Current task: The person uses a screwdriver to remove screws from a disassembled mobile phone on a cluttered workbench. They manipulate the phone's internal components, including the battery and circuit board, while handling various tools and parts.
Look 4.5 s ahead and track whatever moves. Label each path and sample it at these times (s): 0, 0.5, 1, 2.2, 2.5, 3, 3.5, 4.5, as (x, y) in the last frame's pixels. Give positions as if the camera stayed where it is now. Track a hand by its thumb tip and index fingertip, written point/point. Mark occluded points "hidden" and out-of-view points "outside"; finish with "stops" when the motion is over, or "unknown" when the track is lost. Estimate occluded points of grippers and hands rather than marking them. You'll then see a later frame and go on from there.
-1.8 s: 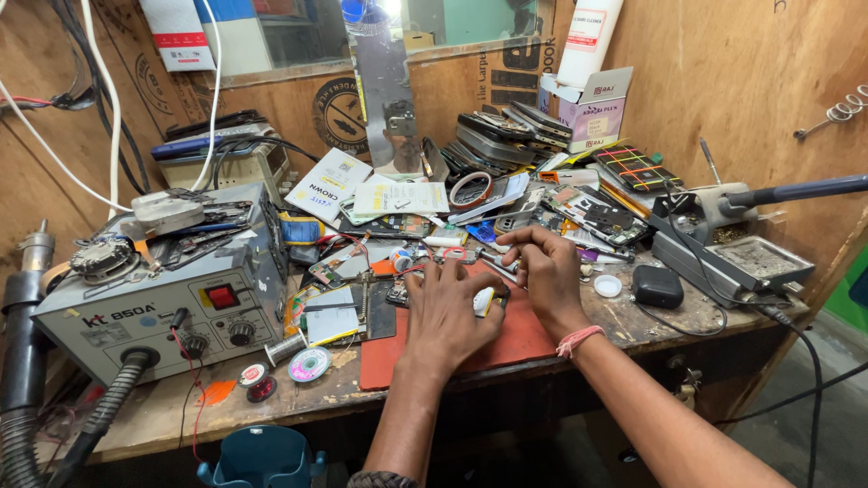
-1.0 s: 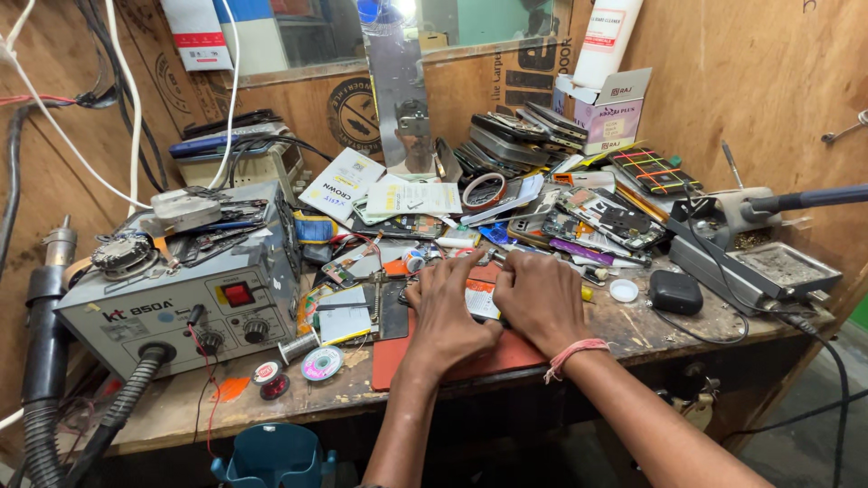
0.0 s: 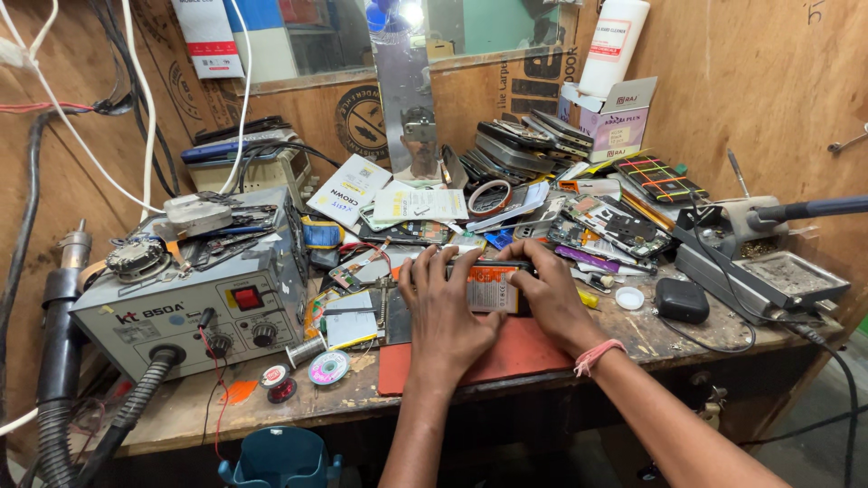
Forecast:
left hand: (498, 317)/(476, 252) (478, 288)/(497, 250) (482, 290)/(487, 249) (489, 265)/(481, 258) (492, 267)/(482, 256) (486, 268)/(482, 258) (479, 268)/(480, 256) (475, 264)/(476, 254)

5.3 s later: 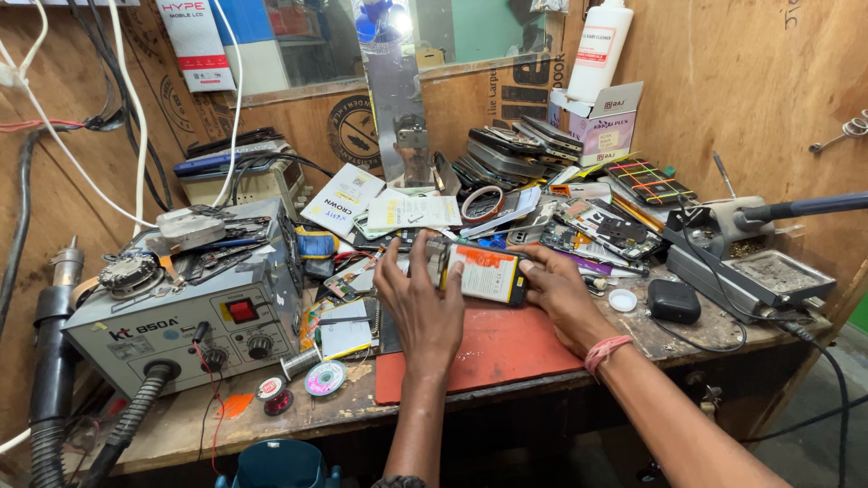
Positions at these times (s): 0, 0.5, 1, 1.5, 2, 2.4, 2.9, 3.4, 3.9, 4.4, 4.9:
opened smartphone with white and orange battery: (471, 270) (467, 280) (473, 270) (465, 271) (471, 277) (477, 265) (481, 243) (461, 247) stops
left hand: (458, 266)/(423, 234) (495, 307)/(510, 284) (461, 283)/(475, 263) (440, 285)/(450, 264) (470, 285)/(473, 267) (470, 284)/(472, 260) (469, 294)/(491, 255) (473, 285)/(460, 256) (471, 291)/(455, 257) (471, 290)/(457, 262) (461, 296)/(460, 257)
right hand: (523, 262)/(507, 254) (524, 263)/(508, 257) (526, 260)/(504, 255) (493, 282)/(486, 260) (484, 291)/(487, 277) (495, 284)/(495, 261) (511, 269)/(502, 278) (502, 277)/(491, 285) (494, 293)/(485, 288) (494, 292)/(491, 289) (503, 285)/(494, 279)

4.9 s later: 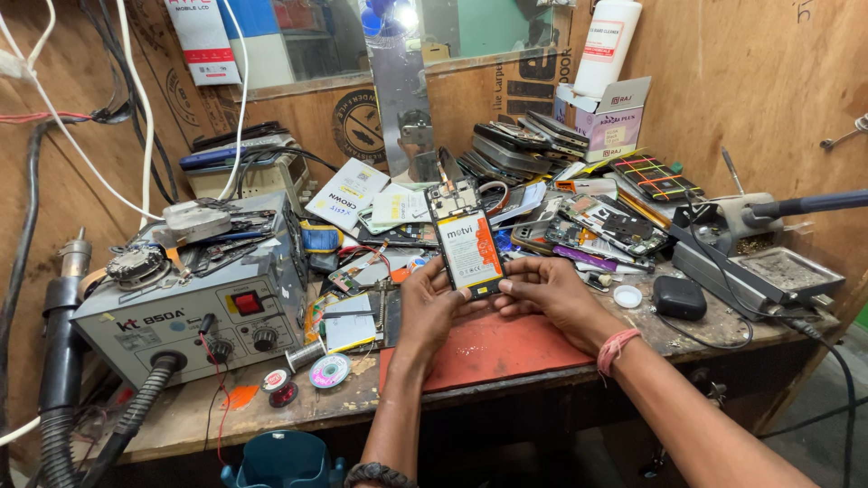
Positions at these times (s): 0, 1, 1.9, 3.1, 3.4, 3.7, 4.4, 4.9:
opened smartphone with white and orange battery: (467, 241) (461, 257) (462, 264) (467, 304) (467, 306) (469, 307) stops
left hand: (463, 292)/(463, 253) (455, 280)/(462, 272) (440, 266)/(452, 270) (422, 266)/(405, 252) (435, 276)/(429, 264) (439, 283)/(436, 273) (419, 266)/(425, 255) (473, 287)/(478, 279)
right hand: (506, 282)/(497, 275) (512, 278)/(501, 278) (517, 267)/(506, 261) (488, 328)/(489, 281) (490, 332)/(485, 291) (489, 326)/(486, 281) (579, 251)/(570, 222) (525, 282)/(530, 268)

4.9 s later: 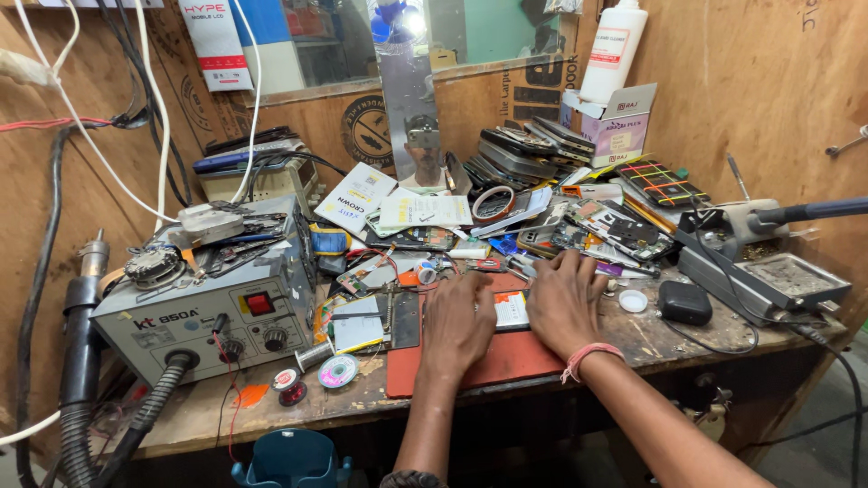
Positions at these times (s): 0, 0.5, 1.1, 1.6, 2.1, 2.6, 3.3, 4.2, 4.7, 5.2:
gray precision screwdriver: hidden hidden (537, 262) (538, 247) (515, 266) (499, 269) (521, 259) (568, 269) stops
left hand: (482, 289)/(486, 280) (419, 270)/(442, 249) (398, 269)/(425, 253) (398, 272)/(426, 256) (413, 271)/(437, 259) (419, 271)/(441, 263) (482, 287)/(475, 271) (514, 326)/(506, 296) stops
right hand: (533, 284)/(539, 270) (536, 281)/(535, 269) (536, 280)/(531, 267) (538, 253)/(570, 213) (528, 263)/(534, 249) (513, 267)/(517, 260) (545, 256)/(547, 244) (561, 270)/(595, 237) (555, 276)/(574, 236) (563, 273)/(586, 234)

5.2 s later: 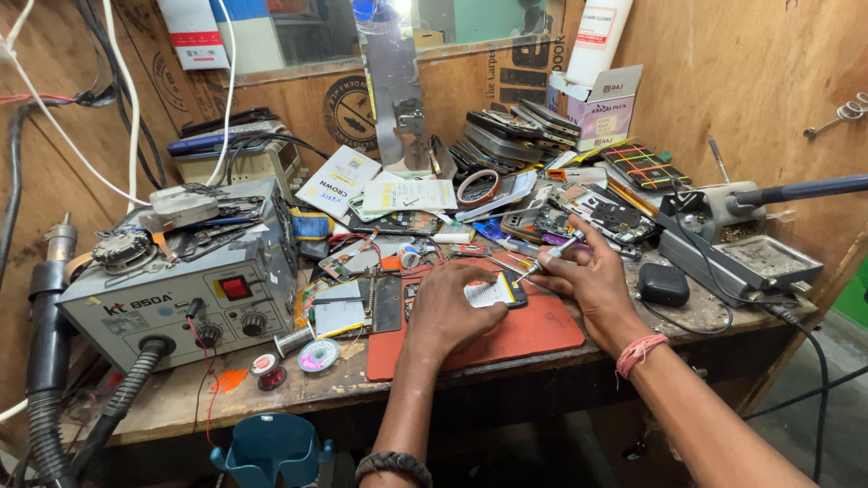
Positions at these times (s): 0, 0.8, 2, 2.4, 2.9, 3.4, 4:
left hand: (499, 310)/(486, 281) (500, 308)/(487, 281) (501, 308)/(489, 282) (501, 309)/(490, 281) (499, 309)/(507, 279) (499, 315)/(520, 299) (500, 311)/(515, 296)

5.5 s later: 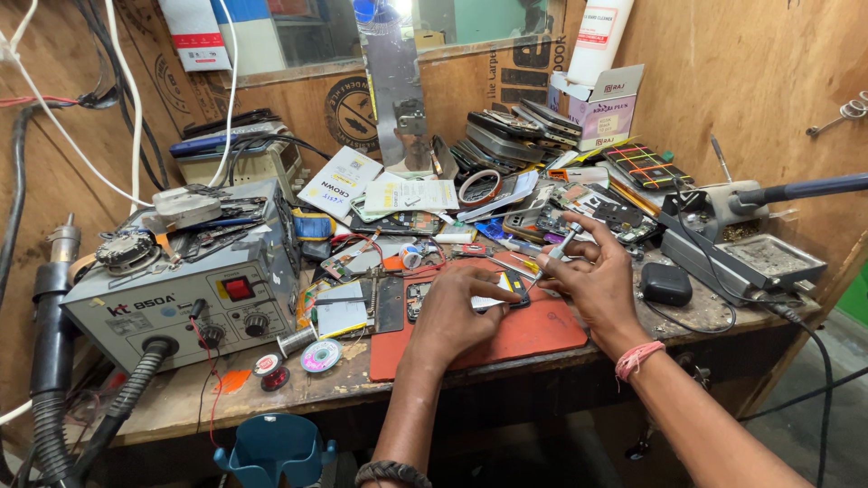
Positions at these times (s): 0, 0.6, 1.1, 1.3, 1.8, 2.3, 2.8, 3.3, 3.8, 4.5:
gray precision screwdriver: (553, 256) (546, 257) (548, 257) (548, 257) (540, 253) (536, 250) (537, 249) (532, 251) (529, 256) (527, 257)
right hand: (543, 259)/(563, 216) (535, 261)/(553, 214) (537, 262)/(554, 215) (536, 262)/(554, 214) (523, 266)/(538, 212) (519, 265)/(534, 209) (520, 265)/(536, 208) (527, 258)/(530, 205) (527, 260)/(526, 206) (525, 266)/(520, 212)

